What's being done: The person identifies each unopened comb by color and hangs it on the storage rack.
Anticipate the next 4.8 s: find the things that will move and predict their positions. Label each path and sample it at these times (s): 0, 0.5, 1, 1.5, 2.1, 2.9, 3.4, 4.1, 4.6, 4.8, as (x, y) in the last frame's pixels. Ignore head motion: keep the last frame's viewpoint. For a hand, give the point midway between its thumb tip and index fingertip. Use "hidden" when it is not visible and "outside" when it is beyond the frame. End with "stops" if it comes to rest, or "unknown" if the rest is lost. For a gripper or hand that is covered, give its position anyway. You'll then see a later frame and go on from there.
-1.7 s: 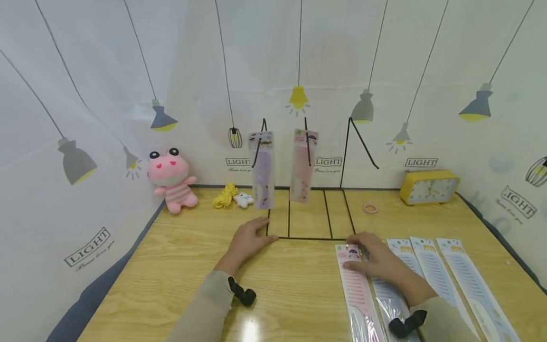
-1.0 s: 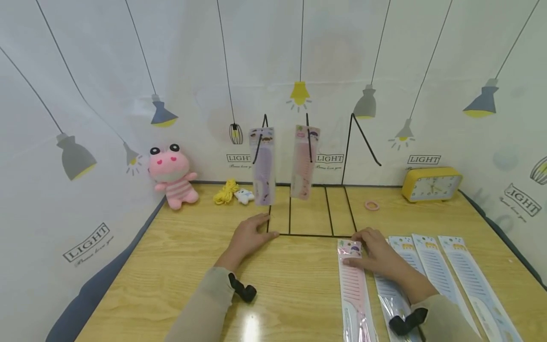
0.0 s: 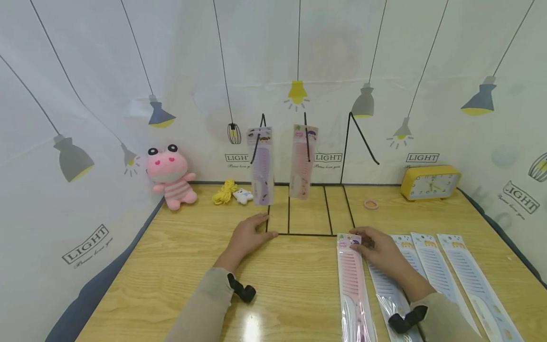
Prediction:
packaged pink comb: (354, 289) (353, 288) (348, 280) (358, 282) (359, 278) (323, 216) (309, 196) (309, 196) (297, 191) (295, 190)
right hand: (347, 236) (349, 234) (354, 227) (355, 227) (355, 221) (336, 183) (314, 163) (313, 163) (308, 170) (302, 180)

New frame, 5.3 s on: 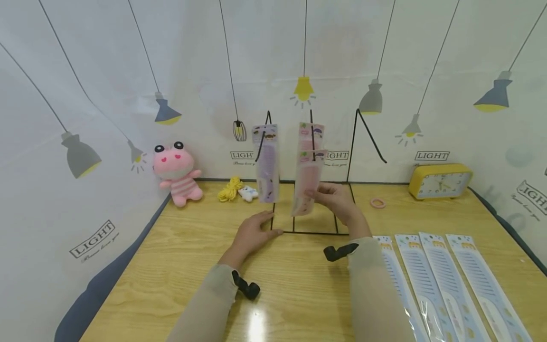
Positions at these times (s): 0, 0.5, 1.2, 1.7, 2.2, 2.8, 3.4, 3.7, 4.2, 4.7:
packaged pink comb: (307, 184) (311, 175) (312, 168) (312, 166) (312, 167) (309, 163) stops
packaged blue comb: (397, 281) (397, 281) (397, 281) (397, 281) (397, 281) (397, 281) (397, 281) (397, 281) (397, 281) (415, 301)
right hand: (306, 192) (312, 186) (316, 183) (317, 183) (317, 184) (321, 192) (318, 219) (367, 225) (383, 232) (384, 237)

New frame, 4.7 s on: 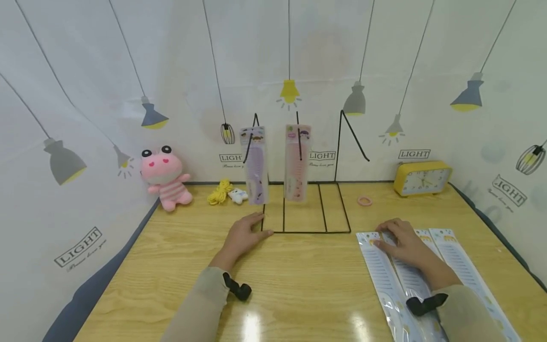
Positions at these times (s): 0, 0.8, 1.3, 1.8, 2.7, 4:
packaged blue comb: (385, 285) (383, 280) (379, 264) (361, 206) (353, 194) (344, 163)
right hand: (371, 234) (373, 228) (379, 203) (380, 167) (367, 154) (355, 131)

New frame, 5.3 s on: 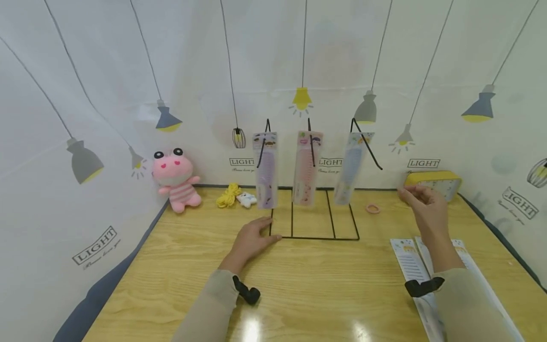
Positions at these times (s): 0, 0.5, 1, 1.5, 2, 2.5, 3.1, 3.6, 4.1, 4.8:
packaged blue comb: (415, 278) (415, 278) (415, 278) (415, 278) (424, 286) (424, 287) (424, 285) (428, 285) (426, 283) (428, 269)
right hand: (394, 189) (400, 218) (401, 231) (399, 232) (399, 234) (398, 234) (399, 232) (403, 234) (407, 227) (417, 215)

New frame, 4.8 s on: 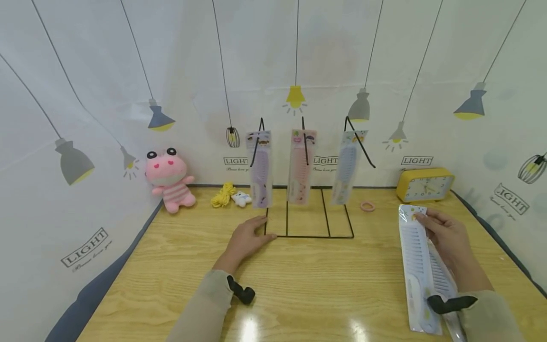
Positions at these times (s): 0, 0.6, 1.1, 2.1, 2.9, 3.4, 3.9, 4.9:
packaged blue comb: (418, 266) (406, 236) (388, 215) (368, 207) (361, 201) (355, 193) (352, 184) (349, 172)
right hand: (411, 212) (416, 194) (401, 181) (378, 173) (371, 169) (366, 162) (362, 152) (357, 142)

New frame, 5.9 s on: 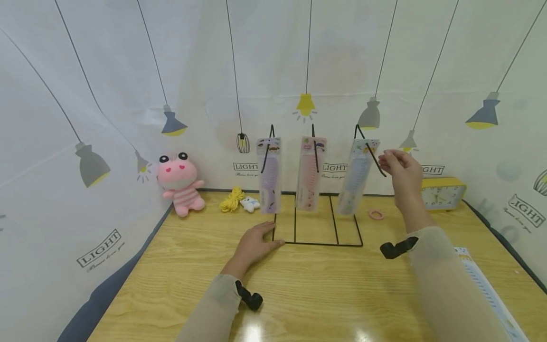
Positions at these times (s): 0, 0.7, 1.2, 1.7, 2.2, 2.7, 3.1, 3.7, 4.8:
right hand: (379, 153) (408, 196) (427, 241) (422, 247) (414, 246) (410, 248) (411, 248) (414, 240) (428, 228)

